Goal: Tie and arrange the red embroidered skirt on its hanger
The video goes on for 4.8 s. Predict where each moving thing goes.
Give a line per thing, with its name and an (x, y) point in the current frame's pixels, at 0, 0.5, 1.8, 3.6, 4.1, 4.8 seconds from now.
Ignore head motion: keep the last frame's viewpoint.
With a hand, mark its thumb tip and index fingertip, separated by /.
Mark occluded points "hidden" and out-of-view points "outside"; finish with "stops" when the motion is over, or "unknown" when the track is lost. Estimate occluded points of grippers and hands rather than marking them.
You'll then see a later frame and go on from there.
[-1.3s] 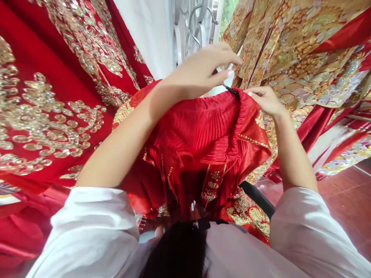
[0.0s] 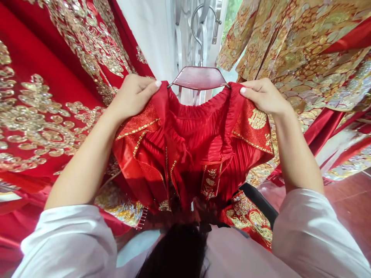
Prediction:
left hand: (158, 81)/(146, 100) (154, 96)/(143, 110) (175, 168)/(179, 168) unknown
right hand: (239, 92)/(232, 100) (243, 93)/(248, 103) (203, 157)/(210, 163) (197, 75)/(223, 84) (202, 80)/(223, 86) (199, 86)/(211, 66)

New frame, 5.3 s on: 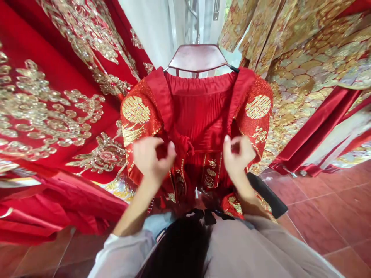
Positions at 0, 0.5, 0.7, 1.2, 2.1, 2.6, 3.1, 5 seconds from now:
left hand: (171, 141)/(164, 140) (180, 165)/(181, 167) (191, 170)/(189, 169) (198, 181)/(200, 182) (199, 176)/(195, 176) (196, 165)/(196, 165) (197, 166)/(197, 167) (162, 70)/(161, 71)
right hand: (227, 135)/(229, 143) (197, 148)/(198, 154) (206, 165)/(210, 173) (200, 179)/(205, 182) (199, 160)/(199, 169) (198, 160)/(197, 164) (197, 147)/(198, 156) unknown

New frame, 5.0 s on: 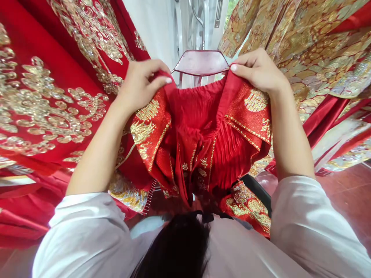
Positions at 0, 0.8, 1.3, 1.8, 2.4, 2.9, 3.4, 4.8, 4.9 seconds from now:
red pleated embroidered skirt: (200, 139) (203, 138) (207, 133) (202, 131) (201, 129) (200, 129) (202, 132) (201, 135) (201, 135)
left hand: (167, 71)/(165, 73) (160, 84)/(157, 79) (160, 88)/(155, 82) (193, 156)/(198, 167) (185, 161)/(191, 162) (191, 152)/(180, 154) (159, 156)/(160, 158) (159, 112)/(149, 102) (187, 126)/(180, 116)

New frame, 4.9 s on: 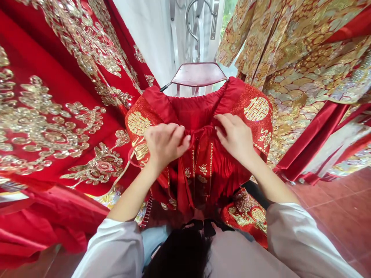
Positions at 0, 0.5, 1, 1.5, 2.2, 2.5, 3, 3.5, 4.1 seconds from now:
left hand: (186, 136)/(179, 126) (189, 140)/(193, 135) (198, 123)/(193, 119) (160, 123)/(155, 121) (194, 111)/(191, 118) (192, 115)/(191, 121) (178, 114)/(173, 117) (181, 110)/(175, 116) (159, 90)/(153, 90)
right hand: (219, 127)/(214, 120) (212, 129)/(208, 132) (206, 118)/(213, 118) (234, 115)/(234, 112) (194, 109)/(187, 109) (195, 112)/(193, 117) (211, 105)/(212, 109) (213, 106)/(217, 103) (246, 91)/(244, 82)

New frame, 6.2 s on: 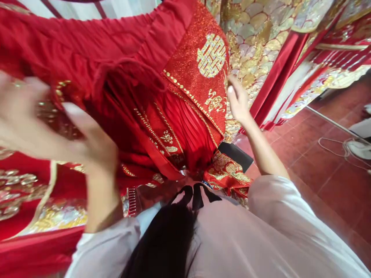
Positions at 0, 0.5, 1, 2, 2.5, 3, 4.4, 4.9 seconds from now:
red pleated embroidered skirt: (151, 108) (190, 117) stops
red jacket with gold embroidery: (227, 176) (235, 175) (236, 178) (38, 227) outside hidden hidden (76, 187)
right hand: (226, 89)/(218, 87) (221, 158)/(215, 158) unknown

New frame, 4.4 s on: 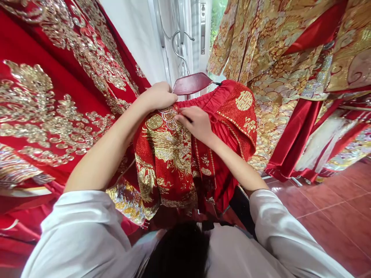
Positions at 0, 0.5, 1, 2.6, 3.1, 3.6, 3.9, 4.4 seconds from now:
red jacket with gold embroidery: (167, 158) (170, 156) (169, 153) (169, 153) (163, 152) (169, 152) (168, 152) (165, 155)
right hand: (180, 113)/(181, 118) (189, 99)/(191, 105) unknown

